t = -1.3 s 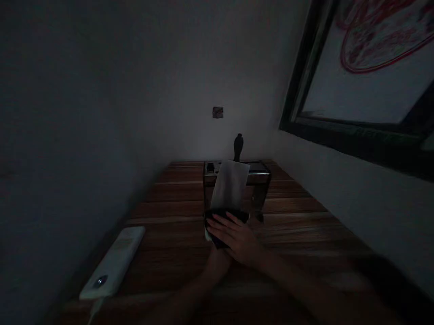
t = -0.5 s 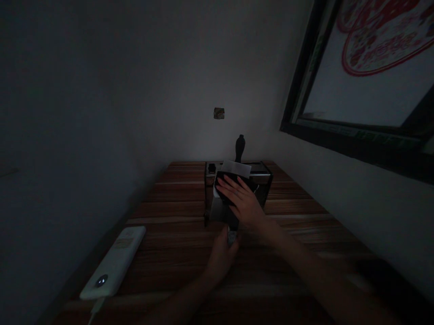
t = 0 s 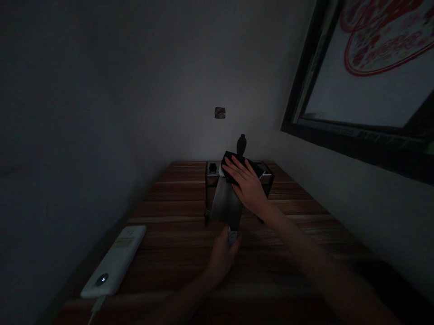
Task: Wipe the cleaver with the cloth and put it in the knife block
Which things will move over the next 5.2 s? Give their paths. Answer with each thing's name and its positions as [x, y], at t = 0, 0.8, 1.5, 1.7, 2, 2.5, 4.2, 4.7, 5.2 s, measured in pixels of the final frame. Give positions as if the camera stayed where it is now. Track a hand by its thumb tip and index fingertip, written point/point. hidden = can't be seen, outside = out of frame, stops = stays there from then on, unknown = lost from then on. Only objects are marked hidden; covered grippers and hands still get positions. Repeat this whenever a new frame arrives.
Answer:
steel cleaver: [229, 198] [232, 191] [232, 193] [232, 188] [233, 181] [229, 198] hidden [228, 204] [229, 197]
black cloth with white edge: [239, 168] [232, 208] [229, 214] [228, 216] [233, 198] [238, 169] [227, 222] [234, 188] [240, 167]
left hand: [241, 235]/[239, 235] [238, 240]/[239, 235] [245, 225]/[243, 218] unknown
right hand: [233, 182]/[222, 166] [226, 224]/[212, 211] unknown

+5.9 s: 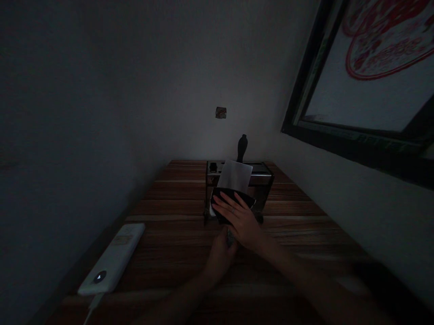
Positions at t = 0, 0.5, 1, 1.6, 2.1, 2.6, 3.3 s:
steel cleaver: [233, 184] [231, 193] [231, 194] [227, 199] [227, 198] [232, 187] [230, 193]
black cloth with white edge: [232, 203] [227, 225] [228, 218] [237, 175] [239, 169] [232, 206] [226, 225]
left hand: [237, 239]/[239, 234] [239, 229]/[238, 218] [237, 237]/[238, 229] [239, 236]/[238, 235] [238, 236]/[238, 236] [236, 240]/[236, 237] [239, 230]/[242, 223]
right hand: [228, 219]/[213, 206] [222, 240]/[208, 229] [225, 232]/[210, 220] [232, 189]/[220, 174] [232, 184]/[222, 169] [226, 222]/[212, 208] [223, 239]/[208, 228]

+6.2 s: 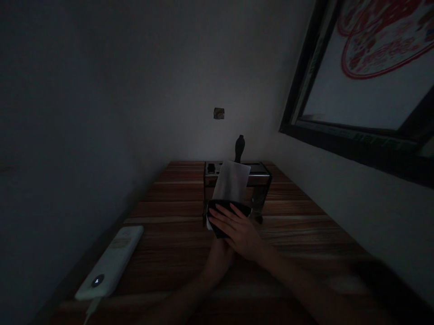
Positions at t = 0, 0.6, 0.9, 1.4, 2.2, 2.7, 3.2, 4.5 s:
black cloth with white edge: [228, 217] [236, 177] [239, 170] [235, 185] [226, 226] [227, 218] [234, 188] [227, 225]
right hand: [224, 232]/[209, 219] [230, 192]/[218, 178] [231, 185]/[221, 167] [229, 200]/[216, 184] [221, 239]/[207, 229] [224, 230]/[209, 220] [229, 201]/[216, 189] [224, 237]/[207, 228]

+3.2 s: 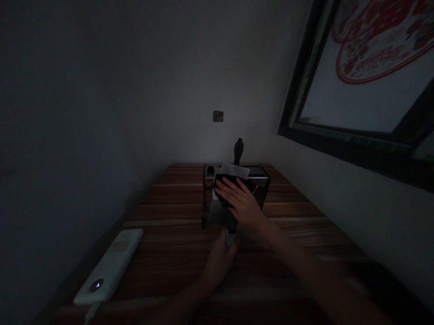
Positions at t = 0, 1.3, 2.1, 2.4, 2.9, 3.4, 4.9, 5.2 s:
steel cleaver: [224, 209] hidden [231, 184] [224, 208] [226, 201] [227, 198] [215, 185] [239, 152]
black cloth with white edge: [233, 190] [227, 227] [231, 202] [234, 189] [239, 172] [247, 180] [256, 262] [257, 262]
right hand: [228, 203]/[215, 191] [224, 239]/[207, 230] [228, 215]/[213, 206] [229, 202]/[215, 190] [232, 185]/[220, 170] [256, 191]/[245, 173] [271, 252]/[258, 246] [275, 239]/[261, 236]

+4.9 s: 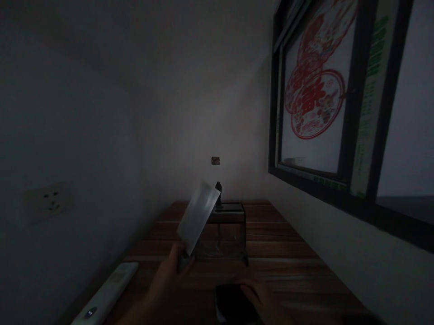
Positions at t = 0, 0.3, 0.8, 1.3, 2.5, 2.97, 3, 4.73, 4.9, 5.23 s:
steel cleaver: [197, 218] [205, 193] [222, 150] hidden [226, 184] [227, 194] [226, 194] hidden [231, 225] [231, 225]
left hand: [190, 257]/[187, 252] [171, 218]/[171, 216] [215, 132]/[206, 126] unknown
right hand: [242, 286]/[235, 283] [247, 273]/[241, 273] [256, 262]/[252, 257] [249, 269]/[248, 255] [249, 271]/[247, 258] [249, 272]/[247, 258] [249, 272]/[247, 258] [249, 272]/[247, 259] [250, 272]/[247, 259] [254, 265]/[252, 253]

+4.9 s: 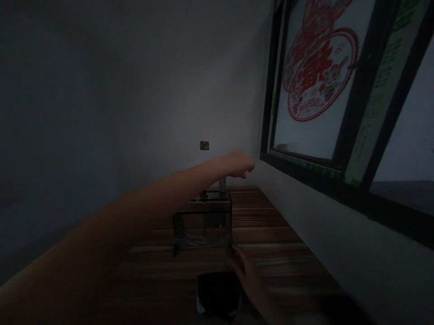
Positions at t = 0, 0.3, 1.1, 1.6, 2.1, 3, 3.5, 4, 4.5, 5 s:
steel cleaver: [216, 213] [216, 213] [216, 213] [216, 215] [245, 210] [276, 217] stops
black cloth with white edge: [219, 293] [219, 293] [219, 293] [219, 293] [219, 293] [219, 293] [219, 293] [219, 293] [219, 294] [235, 294]
clear knife block with metal top: [203, 222] [203, 222] [203, 219] [205, 219] [234, 215] [265, 222] stops
left hand: [242, 179]/[249, 174] [190, 192]/[194, 185] [178, 222]/[184, 207] [180, 221]/[185, 205] [210, 217]/[211, 200] [241, 224]/[237, 206] [238, 225]/[235, 207] [223, 231]/[221, 217] [209, 286]/[205, 278] [228, 274]/[228, 271]
right hand: [234, 261]/[232, 247] [238, 254]/[237, 241] [226, 219]/[223, 203] [227, 218]/[225, 201] [259, 215]/[255, 199] [292, 221]/[288, 211] [290, 223]/[284, 211] [304, 235]/[303, 224] [234, 279]/[234, 276] [253, 277]/[257, 274]

